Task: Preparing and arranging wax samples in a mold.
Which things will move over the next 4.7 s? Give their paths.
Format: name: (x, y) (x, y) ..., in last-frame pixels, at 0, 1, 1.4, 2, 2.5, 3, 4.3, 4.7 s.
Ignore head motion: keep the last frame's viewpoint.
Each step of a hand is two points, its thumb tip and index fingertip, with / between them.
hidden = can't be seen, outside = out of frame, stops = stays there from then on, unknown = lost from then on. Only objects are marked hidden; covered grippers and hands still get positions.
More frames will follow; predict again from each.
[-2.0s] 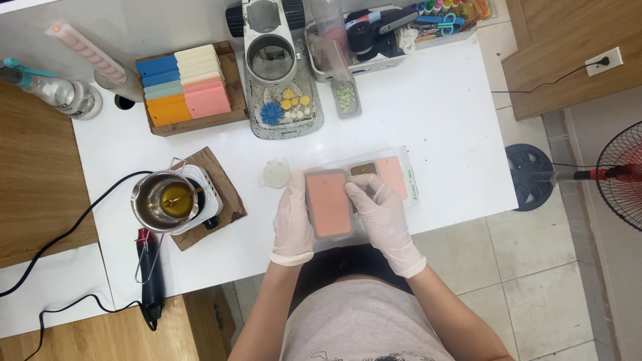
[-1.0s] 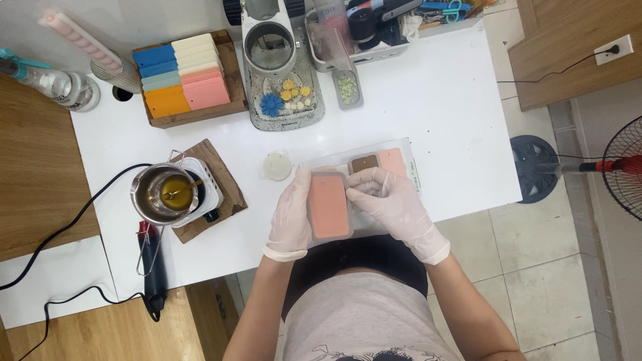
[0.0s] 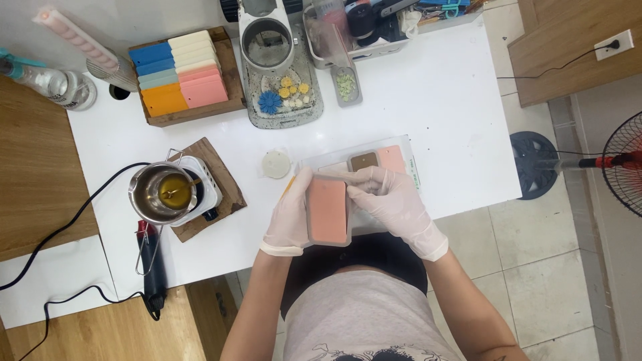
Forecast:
gray silicone mold: (328, 212) (333, 212) (336, 213) (340, 209) (346, 213) (359, 212) (361, 236) (360, 244)
pink wax tablet: (327, 211) (332, 211) (335, 212) (340, 208) (345, 213) (359, 211) (360, 237) (359, 244)
left hand: (316, 180)/(324, 170) (312, 168)/(337, 172) (315, 165)/(341, 172) (314, 170)/(339, 176) (317, 168)/(350, 175) (315, 163)/(348, 176) (353, 187)/(361, 200) (347, 190)/(354, 202)
right hand: (351, 190)/(344, 180) (355, 186)/(350, 184) (358, 186)/(351, 187) (365, 181)/(359, 183) (365, 182)/(359, 186) (376, 181)/(374, 185) (374, 202)/(368, 199) (368, 201)/(363, 201)

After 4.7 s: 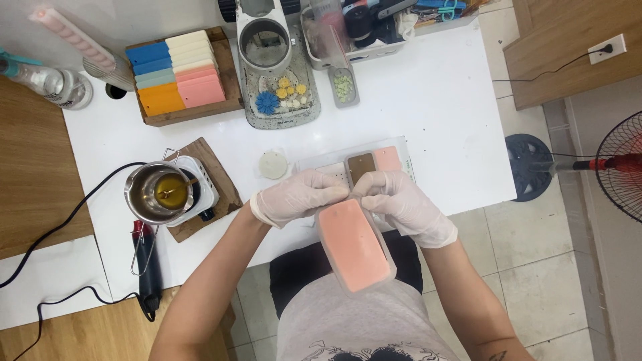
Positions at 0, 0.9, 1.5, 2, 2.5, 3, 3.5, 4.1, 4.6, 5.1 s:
gray silicone mold: (355, 245) (354, 170) (347, 166) (351, 163) (344, 162) (342, 170) (339, 178) (346, 176) (342, 169) (338, 196)
pink wax tablet: (354, 245) (352, 169) (350, 165) (351, 162) (346, 168) (335, 172) (332, 181) (343, 180) (341, 170) (335, 197)
left hand: (342, 190)/(349, 203) (315, 176)/(330, 172) (314, 171)/(329, 162) (316, 167)/(332, 156) (319, 165)/(332, 155) (301, 155)/(322, 147) (304, 164)/(325, 153) (310, 160)/(321, 156) (295, 152)/(307, 144) (302, 148)/(326, 162)
right hand: (363, 201)/(358, 202) (418, 144)/(359, 160) (377, 149)/(352, 156) (381, 144)/(359, 151) (369, 151)/(339, 151) (382, 149)/(340, 151) (369, 160)/(334, 153) (385, 156)/(358, 156) (393, 150)/(355, 153) (361, 156)/(345, 162)

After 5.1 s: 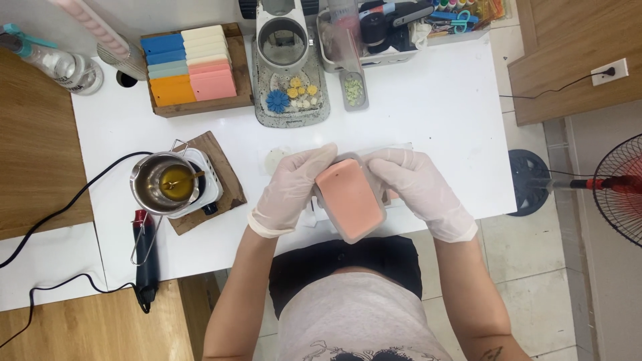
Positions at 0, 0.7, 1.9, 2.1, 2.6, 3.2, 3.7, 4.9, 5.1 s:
gray silicone mold: (352, 198) (340, 176) (348, 181) (347, 185) (357, 175) (357, 170) (355, 168) (367, 171) (366, 171)
pink wax tablet: (349, 199) (341, 176) (348, 180) (346, 189) (355, 176) (354, 165) (352, 164) (367, 169) (366, 168)
left hand: (320, 147)/(341, 163) (316, 165)/(329, 159) (317, 155)/(334, 148) (323, 164)/(334, 151) (332, 165)/(349, 148) (331, 166)/(338, 153) (331, 162)/(339, 146) (343, 189)/(351, 142) (347, 196)/(351, 140)
right hand: (378, 159)/(359, 165) (369, 155)/(354, 154) (370, 160)/(356, 154) (370, 163)/(355, 168) (377, 158)/(361, 151) (373, 164)/(365, 141) (374, 163)/(371, 153) (376, 192)/(371, 147) (375, 192)/(369, 144)

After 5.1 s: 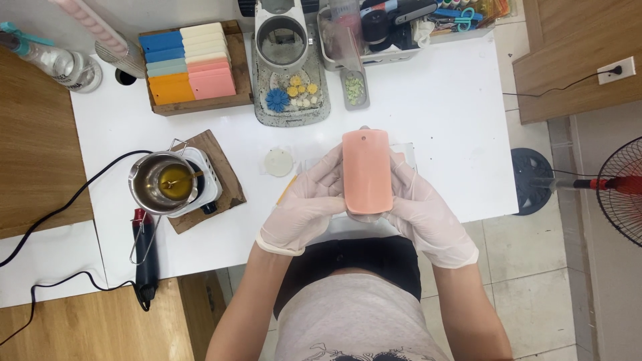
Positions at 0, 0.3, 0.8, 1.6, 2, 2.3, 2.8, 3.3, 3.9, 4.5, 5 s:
gray silicone mold: (367, 174) (366, 172) (364, 174) (366, 176) (353, 180) (362, 191) (355, 188) (354, 187) (361, 188) (402, 162) (444, 165)
pink wax tablet: (367, 171) (366, 169) (363, 174) (349, 175) (333, 184) (342, 191) (335, 187) (332, 186) (335, 183) (296, 173) (300, 173)
left hand: (348, 201)/(352, 143) (351, 204)/(352, 141) (344, 194)/(348, 142) (335, 181)/(349, 157) (331, 166)/(349, 137) (332, 170)/(357, 169) (323, 176)/(362, 162) (341, 206)/(366, 165) (338, 205)/(363, 156) (276, 150)/(327, 131) (262, 147)/(330, 132)
right hand: (377, 197)/(370, 147) (374, 194)/(369, 135) (376, 182)/(367, 139) (370, 187)/(368, 137) (360, 202)/(348, 150) (364, 202)/(352, 152) (359, 201)/(344, 148) (359, 200)/(350, 149) (367, 201)/(359, 147) (426, 168)/(436, 127) (457, 168)/(458, 160)

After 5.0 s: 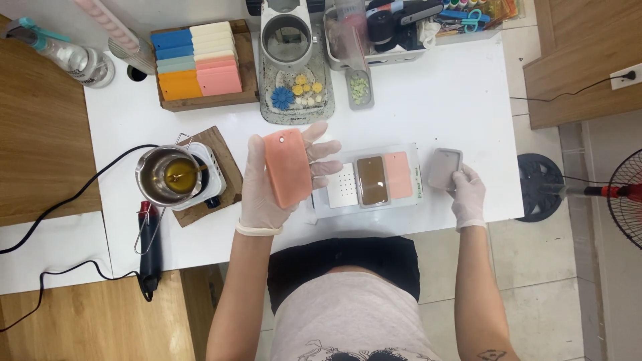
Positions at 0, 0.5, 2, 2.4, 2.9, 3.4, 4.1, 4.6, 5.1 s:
pink wax tablet: (287, 167) (334, 208) (336, 210) (330, 220) (326, 226) (315, 216) (311, 208) stops
pink wax tablet: (398, 174) (398, 174) (398, 174) (398, 174) (398, 174) (398, 174) (392, 174) (396, 178) (422, 123)
left hand: (248, 140)/(321, 129) (343, 209)/(374, 175) (330, 186)/(355, 177) (317, 190)/(348, 188) (311, 198)/(339, 200) (298, 191)/(326, 187) (304, 189)/(315, 175) (304, 189)/(313, 174) (299, 192)/(305, 174)
right hand: (456, 171)/(459, 164) (454, 150)/(448, 135) (331, 249)/(352, 167) (320, 259)/(332, 181) (320, 258)/(321, 184) (312, 245)/(302, 176) (398, 161)/(396, 154) (406, 165)/(407, 162) (433, 110)/(427, 107)

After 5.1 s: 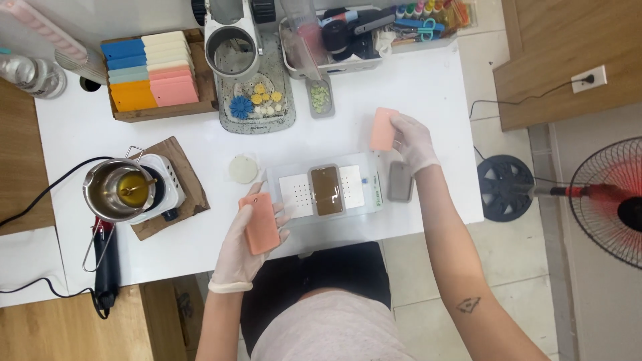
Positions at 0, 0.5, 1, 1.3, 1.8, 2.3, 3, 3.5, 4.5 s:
pink wax tablet: (260, 223) (280, 250) (342, 217) (382, 205) (380, 192) (367, 186) (359, 183) stops
pink wax tablet: (383, 130) (347, 103) (352, 95) stops
left hand: (248, 206)/(260, 186) (264, 237)/(265, 217) (341, 196)/(328, 179) (374, 205)/(353, 176) (331, 229)/(308, 158) (330, 229)/(318, 158) (330, 227)/(317, 159) (331, 229)/(315, 159) (308, 157)/(315, 159)
right hand: (393, 117)/(389, 114) (354, 86)/(353, 86) (395, 145)/(375, 140) (399, 201)/(381, 184) (399, 183)/(380, 179) (386, 176)/(371, 172) (369, 180)/(367, 167) (371, 181)/(370, 171) (375, 221)/(361, 211)

